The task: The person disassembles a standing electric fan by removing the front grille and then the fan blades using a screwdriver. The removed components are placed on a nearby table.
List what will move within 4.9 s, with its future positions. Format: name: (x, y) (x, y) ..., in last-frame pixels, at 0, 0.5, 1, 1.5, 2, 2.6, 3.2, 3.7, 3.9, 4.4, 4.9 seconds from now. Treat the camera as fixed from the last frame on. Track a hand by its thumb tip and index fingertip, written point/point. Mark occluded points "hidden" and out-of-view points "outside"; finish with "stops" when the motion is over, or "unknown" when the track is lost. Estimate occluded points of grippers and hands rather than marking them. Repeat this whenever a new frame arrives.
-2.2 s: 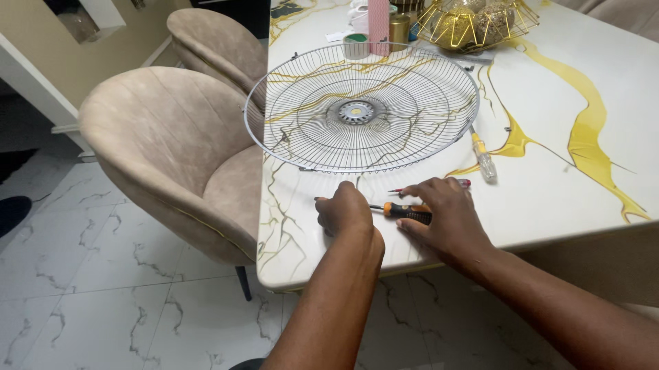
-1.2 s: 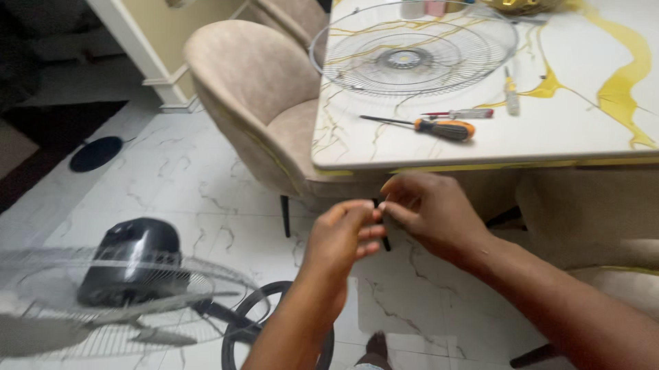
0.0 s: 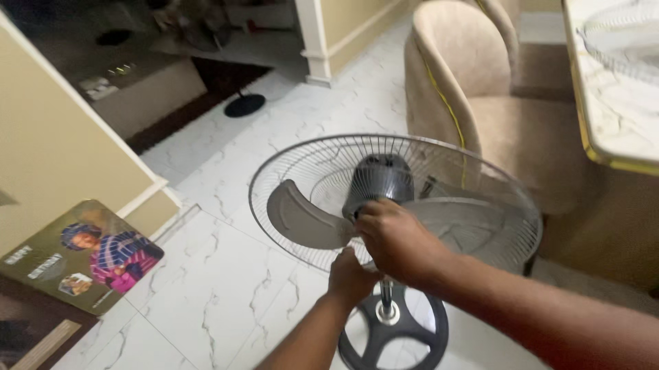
three-blade metal fan propeller: (360, 232) (359, 243) (364, 244) (360, 243) (356, 246) (361, 251) (370, 256) (370, 251) (368, 254) (368, 253) (361, 251)
black standing fan with rear grille: (377, 197) (377, 197) (388, 210) (389, 215) (388, 216) (385, 215) (391, 214) (385, 213) (385, 214) (385, 214) (378, 212)
left hand: (384, 269)/(358, 258) (360, 245)/(349, 245) (363, 224)/(364, 240) (360, 223)/(367, 249) (353, 227)/(363, 255) (360, 234)/(369, 255) (332, 256)/(338, 242) (336, 201)/(358, 226) (340, 209)/(358, 225) (341, 217)/(358, 230) (313, 229)/(335, 228)
right hand: (367, 239)/(359, 233) (382, 253)/(377, 240) (385, 255)/(386, 244) (375, 246)/(381, 238) (375, 250)/(385, 241) (377, 252)/(383, 246) (393, 257)/(396, 253) (400, 250)/(400, 249) (399, 244)/(401, 248) (393, 248)/(394, 249) (394, 247)/(398, 248)

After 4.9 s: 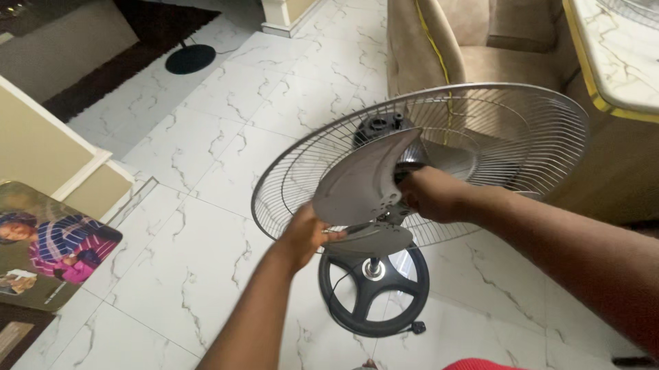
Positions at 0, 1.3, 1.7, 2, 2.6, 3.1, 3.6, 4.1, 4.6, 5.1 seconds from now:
three-blade metal fan propeller: (391, 214) (534, 264) outside outside outside outside outside outside outside outside
black standing fan with rear grille: (395, 169) (398, 182) stops
left hand: (333, 194)/(347, 190) (491, 228)/(481, 234) outside outside outside outside (589, 5)/(585, 9) (581, 19)/(574, 29) outside/(617, 13) outside/(636, 17)
right hand: (410, 205)/(413, 205) (577, 269)/(573, 235) outside outside outside outside outside outside outside outside

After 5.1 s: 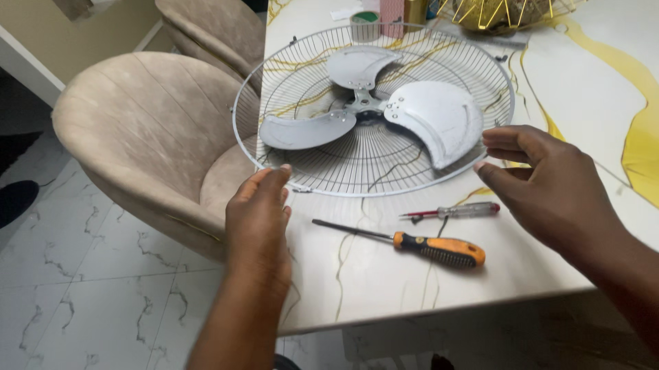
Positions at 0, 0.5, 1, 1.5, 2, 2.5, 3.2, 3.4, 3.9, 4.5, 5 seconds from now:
orange and black screwdriver: (404, 242) (408, 243) outside outside outside outside outside outside outside outside outside
left hand: (282, 167)/(270, 171) (303, 221)/(288, 200) (278, 353)/(271, 311) outside unknown
right hand: (479, 170)/(491, 143) (412, 259)/(420, 233) outside/(412, 353) outside outside outside outside outside outside outside outside

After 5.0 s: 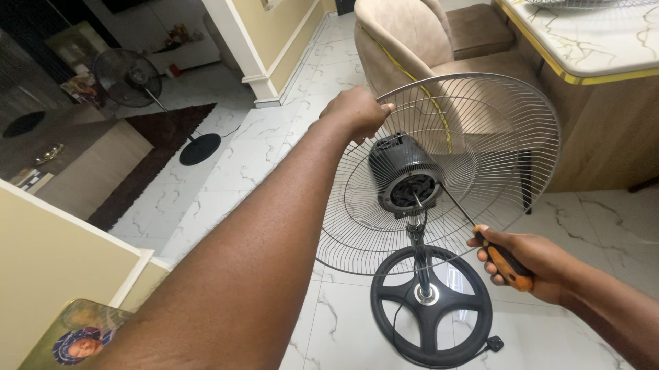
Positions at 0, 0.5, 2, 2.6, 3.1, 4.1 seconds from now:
orange and black screwdriver: (481, 234) (480, 236) (494, 223) (487, 231) (486, 230) (479, 242)
left hand: (395, 107)/(373, 130) (396, 106)/(373, 131) (378, 122)/(380, 127) (372, 122)/(376, 128) stops
right hand: (484, 226)/(472, 247) (482, 226)/(471, 247) (490, 238)/(503, 228) (484, 237)/(488, 247) (481, 234)/(491, 248) (477, 243)/(473, 257)

